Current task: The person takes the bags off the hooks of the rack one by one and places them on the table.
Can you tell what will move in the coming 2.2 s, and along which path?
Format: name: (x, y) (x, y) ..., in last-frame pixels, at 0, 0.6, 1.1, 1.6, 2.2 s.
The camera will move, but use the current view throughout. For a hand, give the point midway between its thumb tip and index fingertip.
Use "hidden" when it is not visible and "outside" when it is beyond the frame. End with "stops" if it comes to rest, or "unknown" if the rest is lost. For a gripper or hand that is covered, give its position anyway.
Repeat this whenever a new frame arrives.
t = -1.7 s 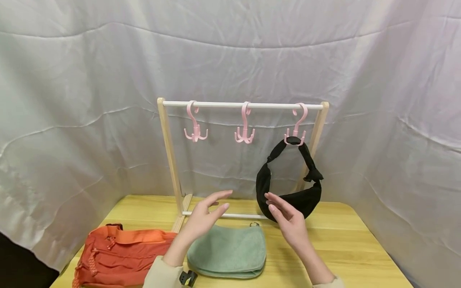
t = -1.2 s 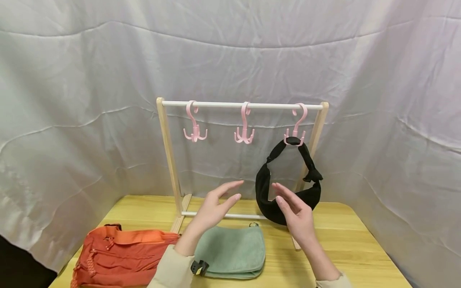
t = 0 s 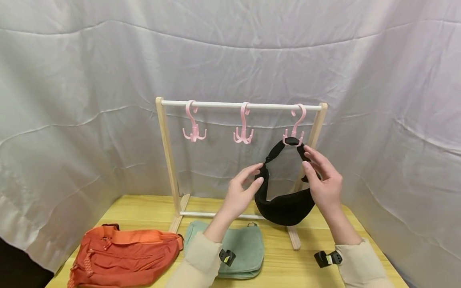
left hand: (264, 172) (271, 163) (275, 155) (278, 149) (283, 144)
right hand: (307, 156) (310, 133) (306, 122) (304, 113) (302, 112)

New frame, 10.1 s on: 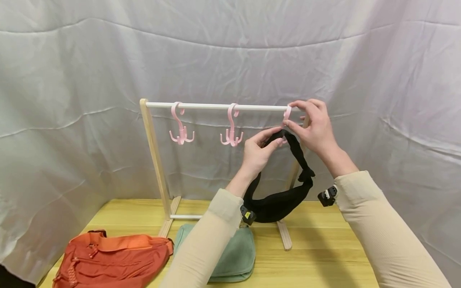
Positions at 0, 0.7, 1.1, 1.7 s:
black shoulder bag: (278, 206) (278, 211) (279, 213) (277, 221)

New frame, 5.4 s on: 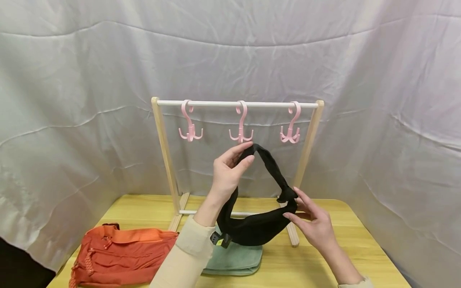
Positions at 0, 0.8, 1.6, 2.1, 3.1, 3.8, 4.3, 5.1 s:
black shoulder bag: (257, 228) (264, 238) (266, 238) (266, 237) (267, 234) (267, 234) (266, 235) (271, 239)
left hand: (253, 151) (246, 154) (236, 164) (229, 171) (216, 187) (217, 194) (216, 197) (221, 203)
right hand: (292, 203) (298, 205) (300, 200) (301, 198) (307, 194) (312, 193) (315, 196) (322, 204)

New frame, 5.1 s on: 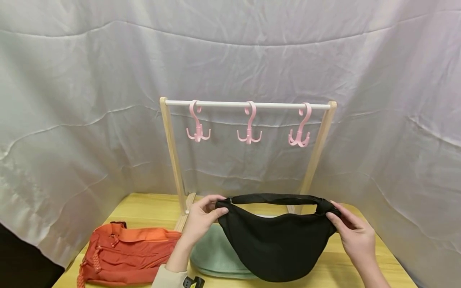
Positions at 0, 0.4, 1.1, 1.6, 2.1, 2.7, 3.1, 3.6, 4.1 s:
black shoulder bag: (278, 243) (286, 247) (303, 255) (316, 259) (329, 260) (342, 260) (348, 260) (350, 263) (351, 267)
left hand: (228, 205) (236, 209) (255, 216) (268, 220) (280, 224) (296, 226) (300, 227) (299, 229) (300, 236)
right hand: (332, 209) (339, 213) (353, 221) (363, 227) (372, 229) (386, 229) (389, 229) (387, 232) (387, 239)

